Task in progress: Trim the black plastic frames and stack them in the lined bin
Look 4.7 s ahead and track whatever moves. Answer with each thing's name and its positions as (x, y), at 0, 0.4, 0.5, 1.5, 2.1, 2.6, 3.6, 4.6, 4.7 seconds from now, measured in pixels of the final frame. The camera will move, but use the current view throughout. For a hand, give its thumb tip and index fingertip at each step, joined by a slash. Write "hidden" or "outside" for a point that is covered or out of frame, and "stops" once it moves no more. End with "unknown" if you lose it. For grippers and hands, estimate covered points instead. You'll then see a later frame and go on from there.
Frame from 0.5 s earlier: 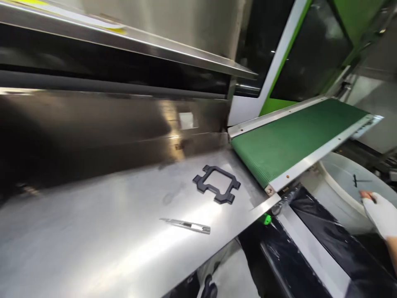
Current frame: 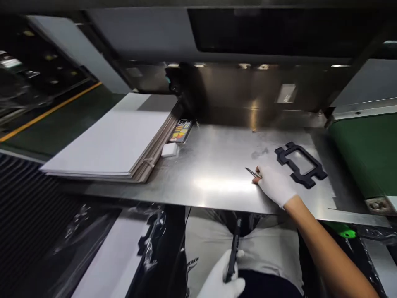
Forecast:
silver utility knife: (256, 175) (278, 231) (259, 266) (264, 279) (263, 279) (282, 245) (271, 287) outside outside
black plastic frame: (234, 248) (235, 246) (240, 247) (248, 248) (248, 249) (248, 242) (224, 258) (226, 266) (226, 266)
left hand: (245, 281)/(242, 258) (241, 281)/(243, 253) (245, 280)/(249, 254) (253, 272)/(251, 273) (253, 273)/(253, 273) (245, 272)/(251, 270) (245, 281)/(240, 272) (245, 285)/(237, 288) (244, 286)/(237, 289)
right hand: (257, 177)/(257, 174) (260, 223)/(263, 239) (251, 261)/(254, 280) (250, 268)/(249, 280) (252, 265)/(249, 282) (261, 241)/(261, 229) (256, 282)/(259, 297) (248, 282)/outside (247, 282)/outside

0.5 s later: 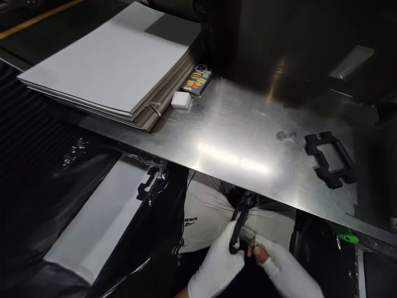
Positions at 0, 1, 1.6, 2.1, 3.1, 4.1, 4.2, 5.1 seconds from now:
silver utility knife: (251, 241) (250, 251) (250, 251) (276, 229) (256, 259) (245, 269) (245, 270) (249, 258)
black plastic frame: (239, 223) (247, 226) (247, 227) (251, 222) (221, 227) (219, 234) (219, 234) (215, 223)
left hand: (240, 254)/(247, 232) (249, 249)/(247, 250) (249, 250)/(249, 250) (242, 248)/(249, 248) (239, 253)/(234, 244) (236, 256)/(227, 255) (235, 256)/(227, 256) (243, 250)/(227, 238)
right hand: (257, 245)/(252, 259) (247, 246)/(241, 252) (250, 244)/(241, 255) (266, 226)/(266, 214) (251, 259)/(250, 271) (242, 256)/(246, 270) (242, 256)/(246, 271) (243, 246)/(244, 251)

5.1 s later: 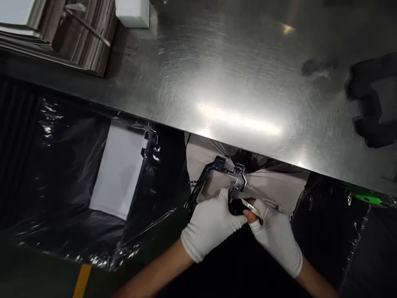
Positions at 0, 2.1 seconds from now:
black plastic frame: (217, 185) (128, 213)
left hand: (247, 209)/(231, 197) outside/(131, 257)

